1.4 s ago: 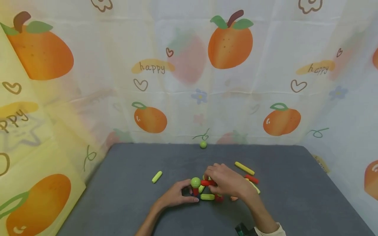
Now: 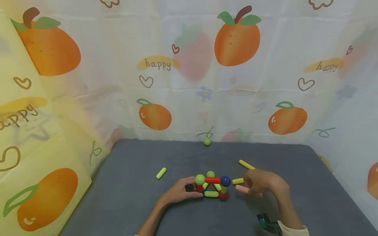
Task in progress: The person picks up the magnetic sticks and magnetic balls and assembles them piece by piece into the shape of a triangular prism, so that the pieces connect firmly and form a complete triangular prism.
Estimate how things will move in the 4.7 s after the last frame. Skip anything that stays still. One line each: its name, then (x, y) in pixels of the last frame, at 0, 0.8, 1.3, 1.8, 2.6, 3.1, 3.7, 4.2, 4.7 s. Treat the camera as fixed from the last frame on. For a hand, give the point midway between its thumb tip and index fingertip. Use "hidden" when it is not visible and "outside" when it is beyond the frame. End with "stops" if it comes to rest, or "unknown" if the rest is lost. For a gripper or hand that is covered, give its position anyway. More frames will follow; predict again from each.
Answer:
magnetic stick and ball frame: (211, 187) (211, 187) (211, 185) (211, 185) (212, 187) (213, 183) (209, 178) stops
red magnetic stick: (213, 180) (213, 180) (213, 178) (213, 178) (213, 180) (211, 174) (209, 163) stops
long pink magnetic stick: (245, 190) (209, 187) (209, 187) (213, 188) (213, 189) (210, 183) (208, 170) stops
left hand: (197, 191) (197, 191) (196, 192) (197, 192) (197, 191) (199, 185) (198, 174) stops
right hand: (245, 195) (207, 190) (206, 187) (220, 197) (214, 192) (210, 200) (207, 193) (212, 185) (224, 168)

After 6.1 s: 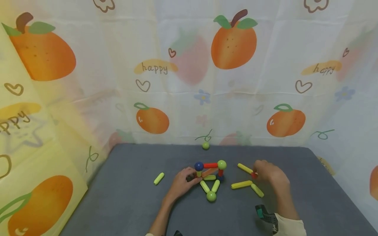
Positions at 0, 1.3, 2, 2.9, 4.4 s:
green magnetic ball: (206, 146) (206, 146) (209, 147) (214, 180) (213, 185)
light green magnetic stick: (258, 190) (258, 190) hidden hidden (255, 182)

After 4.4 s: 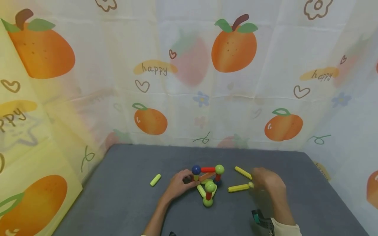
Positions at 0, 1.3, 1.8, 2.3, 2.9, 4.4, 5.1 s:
magnetic stick and ball frame: (207, 185) (207, 185) (207, 185) (207, 185) (207, 185) (205, 174) (205, 175)
red magnetic stick: (208, 170) (208, 170) (208, 170) (208, 170) (208, 170) (197, 164) (199, 166)
red magnetic stick: (209, 195) (209, 195) (209, 195) (209, 195) (209, 195) (216, 177) hidden
green magnetic ball: (210, 187) (210, 187) (210, 187) (210, 187) (210, 187) (216, 169) (218, 173)
light green magnetic stick: (252, 186) (215, 177) (215, 177) (215, 177) (215, 177) (207, 162) (210, 165)
light green magnetic stick: (155, 180) (155, 180) (155, 180) (156, 176) (203, 180) (206, 172) (206, 174)
long yellow magnetic stick: (239, 188) (239, 188) (239, 188) (239, 188) (239, 188) hidden (205, 181)
left hand: (194, 181) (194, 181) (190, 177) (157, 175) (201, 179) stops

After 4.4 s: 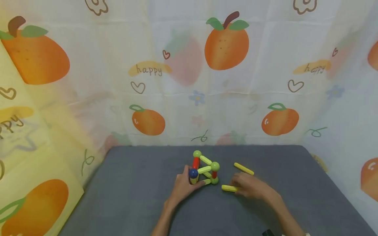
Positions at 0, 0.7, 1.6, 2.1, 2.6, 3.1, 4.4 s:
red magnetic stick: (196, 163) (198, 164) (202, 161) (210, 165) (212, 160) stops
red magnetic stick: (214, 174) hidden (214, 182) (199, 188) (199, 180) (197, 175) (197, 175)
green magnetic ball: (215, 167) (217, 170) (215, 174) (199, 180) (198, 172) (197, 167) (196, 167)
light green magnetic stick: (206, 160) (208, 162) (213, 164) (210, 175) (210, 169) stops
light green magnetic stick: (204, 170) (205, 172) (204, 170) (200, 169) (201, 162) (202, 158) (202, 159)
long yellow magnetic stick: (244, 168) (244, 168) (244, 168) (244, 168) (241, 169) (223, 186) (205, 176)

